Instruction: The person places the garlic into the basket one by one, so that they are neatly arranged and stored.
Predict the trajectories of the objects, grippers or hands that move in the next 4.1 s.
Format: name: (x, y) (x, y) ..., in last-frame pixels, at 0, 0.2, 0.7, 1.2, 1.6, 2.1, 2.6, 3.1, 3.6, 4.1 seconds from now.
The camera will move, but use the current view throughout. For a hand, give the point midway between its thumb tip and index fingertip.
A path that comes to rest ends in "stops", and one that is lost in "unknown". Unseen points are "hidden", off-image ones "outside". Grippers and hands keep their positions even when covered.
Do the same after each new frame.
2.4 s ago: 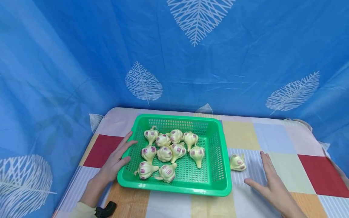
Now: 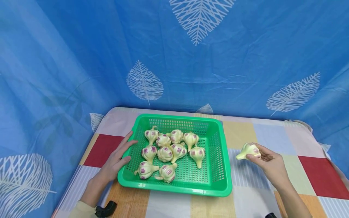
white garlic bulb with purple streaks: (250, 151) (255, 145) (250, 143) (225, 148) (206, 153) (190, 159) (183, 163) (181, 166) stops
right hand: (252, 150) (258, 143) (252, 141) (224, 146) (205, 152) (186, 159) (180, 165) (179, 171) (177, 172) (180, 174)

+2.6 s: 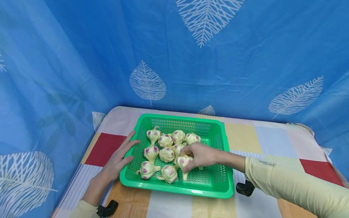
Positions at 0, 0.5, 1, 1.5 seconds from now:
right hand: (182, 166) (181, 172) (179, 172) (182, 175)

